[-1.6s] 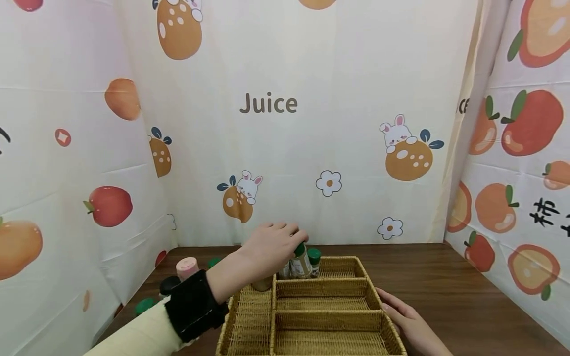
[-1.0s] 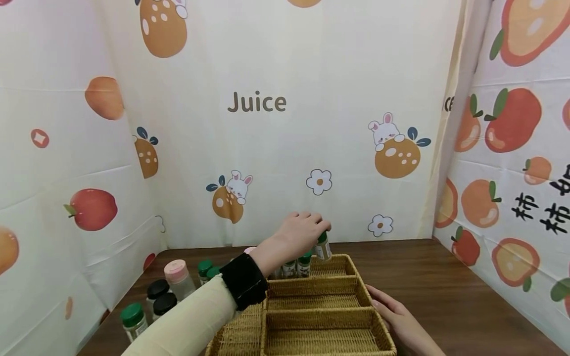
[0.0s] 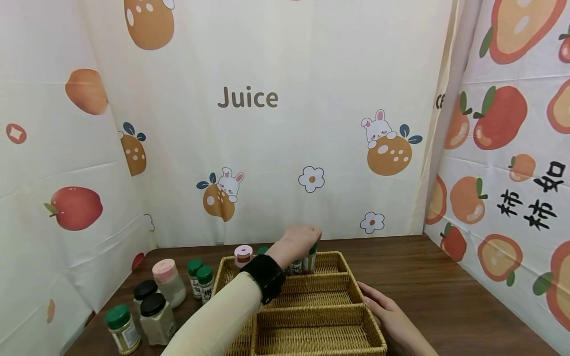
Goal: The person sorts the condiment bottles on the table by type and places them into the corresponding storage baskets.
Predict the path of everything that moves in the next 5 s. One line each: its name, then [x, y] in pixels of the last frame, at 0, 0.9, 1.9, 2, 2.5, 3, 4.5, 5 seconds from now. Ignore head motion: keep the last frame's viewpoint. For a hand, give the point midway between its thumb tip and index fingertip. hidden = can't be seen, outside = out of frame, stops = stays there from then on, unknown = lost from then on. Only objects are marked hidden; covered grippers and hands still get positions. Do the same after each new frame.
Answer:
black-lidded square jar of beige powder: [158, 320] [158, 320] [158, 320] [158, 320] [158, 320] [158, 320] [191, 283] [252, 274]
left hand: [314, 249] [308, 249] [264, 241] [259, 243] [219, 246] [175, 290] [187, 276] [253, 266]

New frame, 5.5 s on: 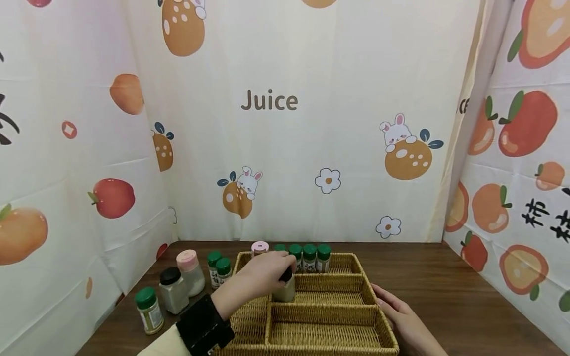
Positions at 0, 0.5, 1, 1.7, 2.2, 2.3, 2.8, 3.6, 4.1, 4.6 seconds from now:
black-lidded square jar of white powder: [175, 291] [175, 291] [175, 291] [175, 291] [173, 293] [173, 292] [174, 293] [187, 293] [222, 280] [266, 271]
left hand: [290, 281] [291, 287] [262, 287] [187, 284] [176, 278] [175, 278] [175, 280] [192, 280] [229, 259] [275, 250]

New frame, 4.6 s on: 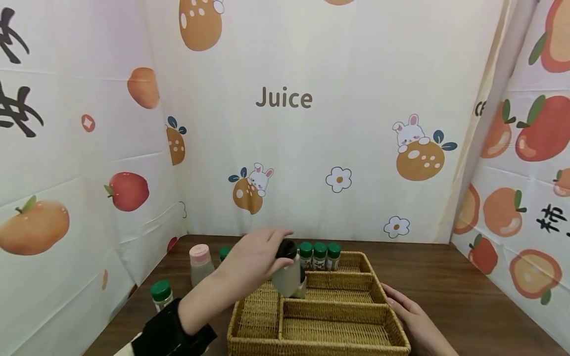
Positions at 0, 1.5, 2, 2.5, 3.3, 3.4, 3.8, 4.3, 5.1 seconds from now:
black-lidded square jar of white powder: [286, 270] [314, 283] stops
green-capped bottle of yellow spice: [163, 298] [163, 298] [163, 298] [163, 298] [163, 298] [163, 298] [163, 298] [170, 293] [202, 276]
left hand: [291, 248] [322, 279] [323, 284] [302, 283] [191, 243] [182, 251] [168, 282] [172, 285] [206, 267]

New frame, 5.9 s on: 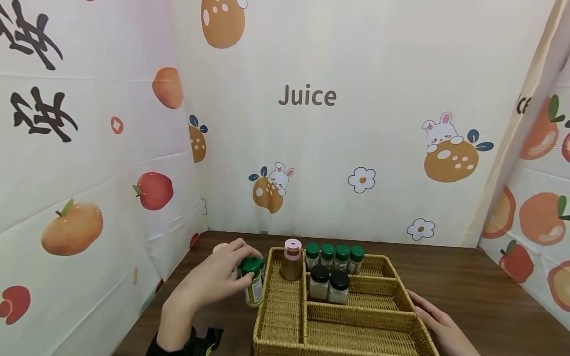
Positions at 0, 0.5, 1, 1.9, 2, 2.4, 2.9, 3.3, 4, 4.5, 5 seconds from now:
green-capped bottle of yellow spice: [253, 283] [273, 278] [324, 276] [380, 247] [378, 249] [373, 256] hidden hidden [374, 262] stops
left hand: [256, 271] [276, 273] [332, 267] [386, 233] [386, 235] [382, 244] [380, 251] [378, 248] [374, 235] [348, 212] [276, 242]

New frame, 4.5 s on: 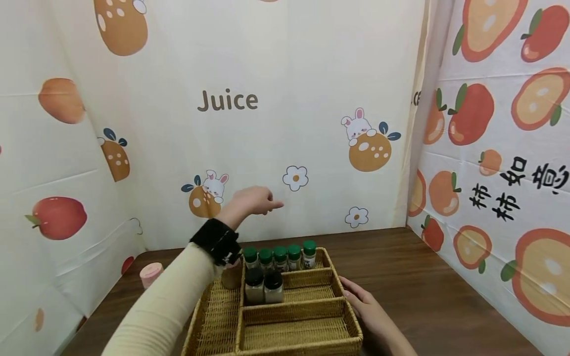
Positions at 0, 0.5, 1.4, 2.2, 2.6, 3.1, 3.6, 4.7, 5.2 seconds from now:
green-capped spice bottle: [194, 285] [194, 285] [195, 287] [194, 264] [252, 242] [331, 238] [346, 246] [322, 260] [322, 258]
left hand: [275, 211] [203, 252] [197, 272] [196, 253] [251, 234] [330, 225] [344, 236] [323, 250] [280, 220]

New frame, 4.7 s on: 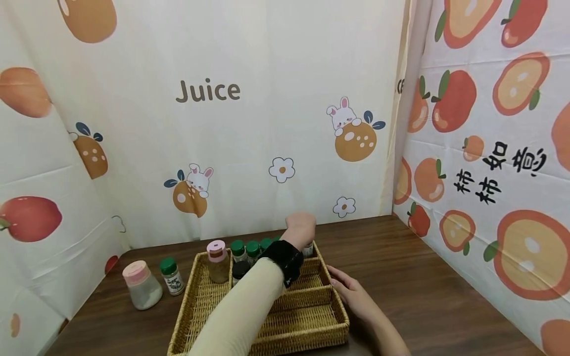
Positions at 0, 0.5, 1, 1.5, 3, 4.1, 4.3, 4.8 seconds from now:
green-capped spice bottle: [172, 276] [172, 276] [172, 276] [169, 279] [247, 253] [243, 258] [237, 257] [244, 257]
left hand: [307, 237] [265, 209] [179, 236] [169, 273] [243, 256] [234, 255] stops

